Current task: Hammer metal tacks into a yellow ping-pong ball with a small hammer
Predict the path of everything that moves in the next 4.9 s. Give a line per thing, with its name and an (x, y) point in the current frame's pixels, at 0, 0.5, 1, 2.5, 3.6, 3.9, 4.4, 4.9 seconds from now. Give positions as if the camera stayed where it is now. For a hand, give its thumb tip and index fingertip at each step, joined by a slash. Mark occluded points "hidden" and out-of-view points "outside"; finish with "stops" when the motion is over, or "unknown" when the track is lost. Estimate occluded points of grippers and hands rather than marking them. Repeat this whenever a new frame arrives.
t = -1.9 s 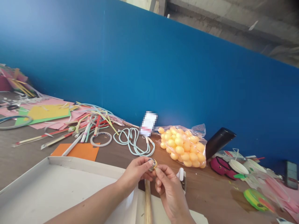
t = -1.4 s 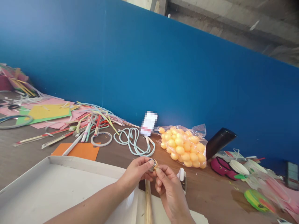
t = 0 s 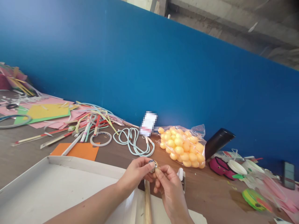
yellow ping-pong ball studded with tacks: (154, 166) (151, 162) (152, 164) (145, 156) stops
small wooden-handled hammer: (148, 201) (148, 201) (149, 186) (159, 176) stops
left hand: (155, 163)/(156, 166) (150, 157)/(153, 162) (152, 158)/(153, 163) (145, 153)/(145, 153) stops
right hand: (157, 168)/(157, 173) (154, 174)/(154, 176) (150, 189)/(147, 179) (156, 186)/(159, 166) (157, 180)/(160, 166) stops

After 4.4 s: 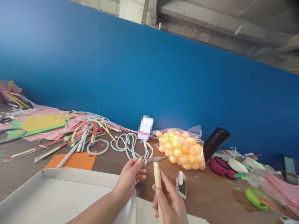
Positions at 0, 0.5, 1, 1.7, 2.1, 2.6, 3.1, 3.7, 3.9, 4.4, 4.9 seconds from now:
left hand: (143, 158)/(143, 160) (142, 158)/(142, 160) (141, 158)/(141, 160) (141, 158)/(143, 161) (143, 160)/(144, 161) (144, 160)/(144, 161) (145, 161)/(146, 157) (146, 163)/(147, 157) (148, 164)/(147, 158) (150, 166)/(149, 158) (148, 164)/(148, 158)

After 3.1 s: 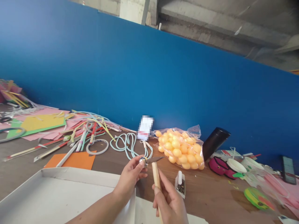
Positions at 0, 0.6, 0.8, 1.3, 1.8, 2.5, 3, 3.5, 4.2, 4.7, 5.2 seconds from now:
yellow ping-pong ball studded with tacks: (143, 162) (144, 164) (145, 164) (147, 165) (146, 164) (144, 164) (142, 161) (142, 162) (113, 140) (117, 144) (119, 149)
left hand: (144, 161)/(145, 157) (145, 162)/(146, 157) (147, 163)/(146, 157) (149, 165)/(148, 158) (147, 164)/(147, 158) (146, 162)/(146, 158) (142, 159)/(143, 159) (143, 160)/(143, 161) (115, 141)/(114, 135) (112, 144)/(117, 142) (115, 147)/(125, 144)
right hand: (156, 184)/(159, 170) (157, 183)/(160, 169) (157, 183)/(160, 169) (157, 184)/(160, 169) (156, 185)/(160, 170) (156, 185)/(159, 170) (155, 185)/(158, 171) (157, 180)/(159, 170) (149, 182)/(149, 175) (150, 183)/(152, 173) (156, 184)/(154, 174)

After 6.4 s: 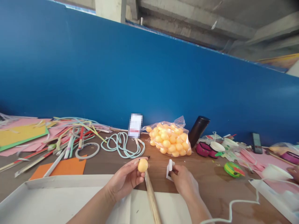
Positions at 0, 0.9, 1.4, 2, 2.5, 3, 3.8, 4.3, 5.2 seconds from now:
yellow ping-pong ball studded with tacks: (143, 165) (145, 169) (145, 169) (147, 171) (150, 173) stops
left hand: (138, 161)/(146, 158) (142, 169)/(149, 159) (141, 168)/(147, 159) (144, 170)/(150, 161) (150, 175)/(152, 163) (152, 177)/(152, 164) stops
right hand: (172, 171)/(169, 171) (172, 168)/(170, 170) (177, 160)/(176, 160) (166, 167)/(165, 164) (156, 172)/(155, 174) stops

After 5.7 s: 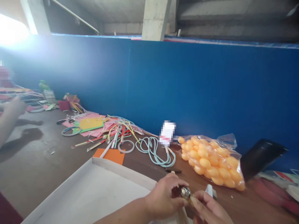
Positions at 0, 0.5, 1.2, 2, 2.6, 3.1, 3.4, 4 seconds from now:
yellow ping-pong ball studded with tacks: (185, 194) (188, 194) (172, 169) (164, 160) stops
small wooden-handled hammer: (181, 211) (181, 211) (183, 200) (183, 186) (184, 186) stops
left hand: (189, 206)/(191, 187) (191, 206)/(192, 187) (173, 173)/(172, 161) (165, 164)/(163, 155) stops

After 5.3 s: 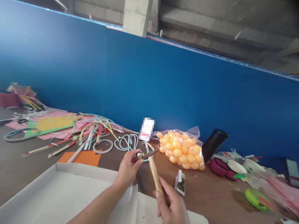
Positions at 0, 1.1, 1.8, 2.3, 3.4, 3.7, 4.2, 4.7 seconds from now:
small wooden-handled hammer: (156, 178) (155, 188) stops
right hand: (158, 189)/(157, 175) (174, 182)/(171, 177) (180, 178)/(175, 179) (182, 182)/(177, 177) (182, 181)/(178, 183) (182, 179)/(179, 180) (182, 183)/(179, 184) (183, 180)/(179, 180)

